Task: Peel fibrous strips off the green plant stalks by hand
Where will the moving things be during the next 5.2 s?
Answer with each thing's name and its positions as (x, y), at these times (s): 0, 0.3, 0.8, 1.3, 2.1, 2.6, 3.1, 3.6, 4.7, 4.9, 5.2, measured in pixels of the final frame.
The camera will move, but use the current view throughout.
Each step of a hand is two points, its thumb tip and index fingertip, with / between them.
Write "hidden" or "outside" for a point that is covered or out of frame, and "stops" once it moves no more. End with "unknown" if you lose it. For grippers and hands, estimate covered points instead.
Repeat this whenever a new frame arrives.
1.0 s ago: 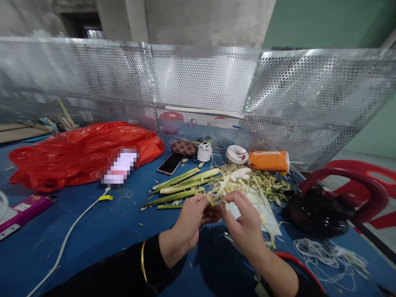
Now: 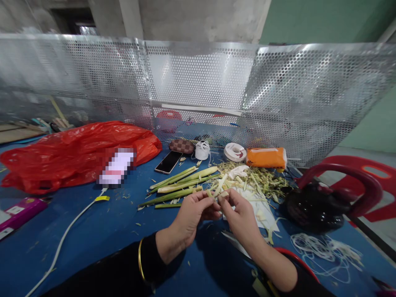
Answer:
pale green stalk piece with split strips: (217, 196) (211, 195) (208, 194) (211, 194) (216, 201) (219, 204) (217, 195) (215, 202) (218, 202) (217, 201) (220, 210)
left hand: (217, 199)/(217, 200) (207, 188)/(207, 190) (209, 193)/(206, 198) (216, 197)/(213, 206) (227, 209)/(223, 216) (221, 207)/(222, 208) (217, 198)/(215, 197) (215, 199)/(214, 200) (219, 201)/(218, 204) (218, 204)/(221, 206) (214, 213)/(221, 221)
right hand: (220, 196)/(222, 205) (218, 199)/(220, 200) (221, 202)/(206, 197) (221, 199)/(214, 203) (222, 196)/(226, 206) (221, 198)/(229, 208) (222, 192)/(226, 201) (225, 203)/(218, 203) (223, 201)/(222, 205) (221, 200)/(222, 202) (218, 200)/(221, 209)

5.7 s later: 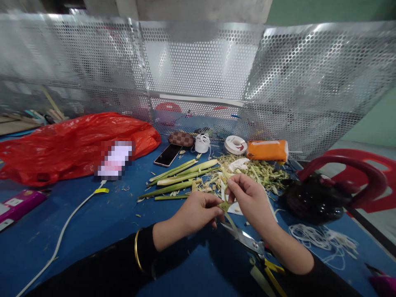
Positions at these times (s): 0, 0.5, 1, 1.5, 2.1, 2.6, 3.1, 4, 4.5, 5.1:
pale green stalk piece with split strips: (224, 205) (220, 199) (214, 196) (219, 193) (203, 188) (206, 191) (203, 189) (216, 190) (214, 194) (215, 205)
left hand: (223, 213)/(226, 220) (227, 205)/(227, 211) (224, 207)/(225, 212) (223, 200)/(226, 205) (206, 177)/(210, 181) (211, 179)/(214, 183) (210, 175)/(210, 179) (220, 189)/(214, 192) (226, 198)/(217, 207) (231, 220)/(223, 222)
right hand: (228, 180)/(230, 191) (222, 183)/(224, 191) (218, 193)/(217, 199) (220, 185)/(226, 197) (212, 196)/(210, 197) (207, 204)/(212, 215) (206, 205)/(214, 217) (228, 185)/(230, 195) (218, 189)/(226, 199) (217, 193)/(214, 188)

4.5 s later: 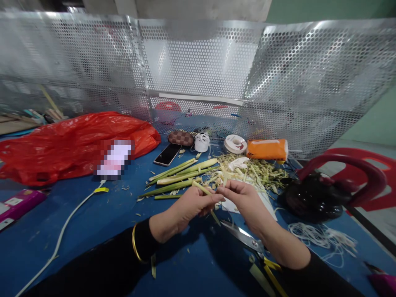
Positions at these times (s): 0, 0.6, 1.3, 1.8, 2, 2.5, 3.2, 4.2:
pale green stalk piece with split strips: (213, 193) (214, 204) (221, 210) (221, 200) (217, 195) (216, 194) (221, 206) (214, 184)
left hand: (225, 197)/(217, 206) (230, 219)/(222, 221) (232, 223)/(216, 229) (223, 189)/(232, 210) (215, 183)/(224, 201) (221, 190)/(218, 197) (232, 211)/(223, 225) (216, 181)/(217, 182)
right hand: (217, 188)/(225, 198) (216, 192)/(214, 187) (220, 193)/(222, 198) (235, 176)/(232, 178) (230, 180)/(235, 189) (224, 192)/(229, 203) (218, 195)/(220, 200) (220, 194)/(218, 197)

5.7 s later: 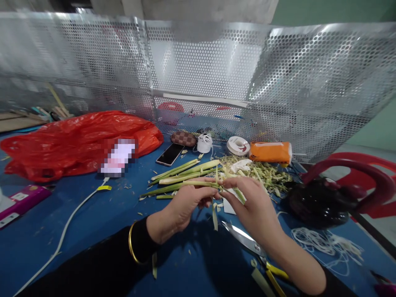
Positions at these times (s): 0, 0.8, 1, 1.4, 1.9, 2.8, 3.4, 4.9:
pale green stalk piece with split strips: (217, 186) (219, 191) (220, 191) (219, 193) (218, 199) (224, 211) (226, 210) (215, 190)
left hand: (220, 191)/(223, 185) (224, 195)/(223, 196) (224, 194)/(222, 194) (221, 190)/(217, 210) (227, 203)/(226, 211) (229, 222)/(226, 230) (232, 215)/(224, 228) (217, 185)/(216, 183)
right hand: (225, 191)/(225, 186) (232, 189)/(232, 199) (233, 188)/(232, 199) (223, 186)/(223, 195) (223, 189)/(229, 199) (222, 196)/(225, 203) (224, 187)/(223, 196) (221, 197)/(228, 210)

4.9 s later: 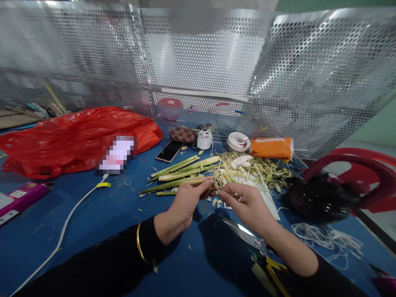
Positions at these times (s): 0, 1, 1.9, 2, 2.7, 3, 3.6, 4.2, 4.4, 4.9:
pale green stalk piece with split strips: (215, 186) (216, 188) (223, 192) (222, 193) (219, 199) (220, 197) (212, 197) (210, 192) (215, 196) (215, 193)
left hand: (217, 181)/(216, 179) (222, 190)/(219, 191) (220, 182)/(220, 185) (227, 196)/(225, 196) (227, 201)/(225, 203) (225, 203)/(225, 199) (224, 197)/(221, 204) (216, 182)/(217, 188) (220, 203)/(226, 208) (223, 192)/(225, 195)
right hand: (221, 193)/(228, 206) (224, 179)/(226, 189) (226, 188)/(230, 195) (222, 192)/(227, 198) (225, 190)/(226, 195) (225, 185)/(223, 189) (220, 196)/(218, 201) (217, 200)/(212, 200) (219, 193)/(216, 185) (223, 193)/(218, 196)

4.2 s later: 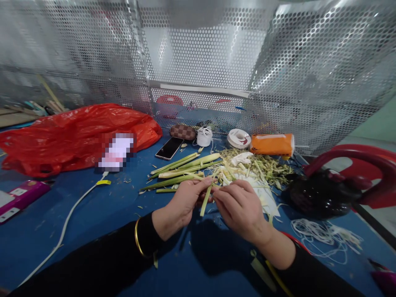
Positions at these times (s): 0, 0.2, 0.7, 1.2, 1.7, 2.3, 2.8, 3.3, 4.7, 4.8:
pale green stalk piece with split strips: (210, 189) (214, 192) (214, 189) (215, 187) (216, 186) (214, 186) (218, 185) stops
left hand: (215, 179)/(216, 184) (219, 200)/(226, 205) (222, 188)/(224, 192) (217, 184)/(223, 187) (217, 183)/(223, 186) (220, 182)/(220, 179) (221, 186)/(223, 182) (222, 187)/(221, 183) (225, 187)/(217, 186) (226, 188)/(218, 186)
right hand: (217, 196)/(211, 196) (218, 190)/(216, 182) (223, 190)/(218, 193) (225, 191)/(219, 191) (222, 192)/(217, 190) (219, 198)/(210, 195) (223, 184)/(225, 193) (220, 183)/(223, 192) (225, 183)/(226, 191) (224, 183)/(227, 190)

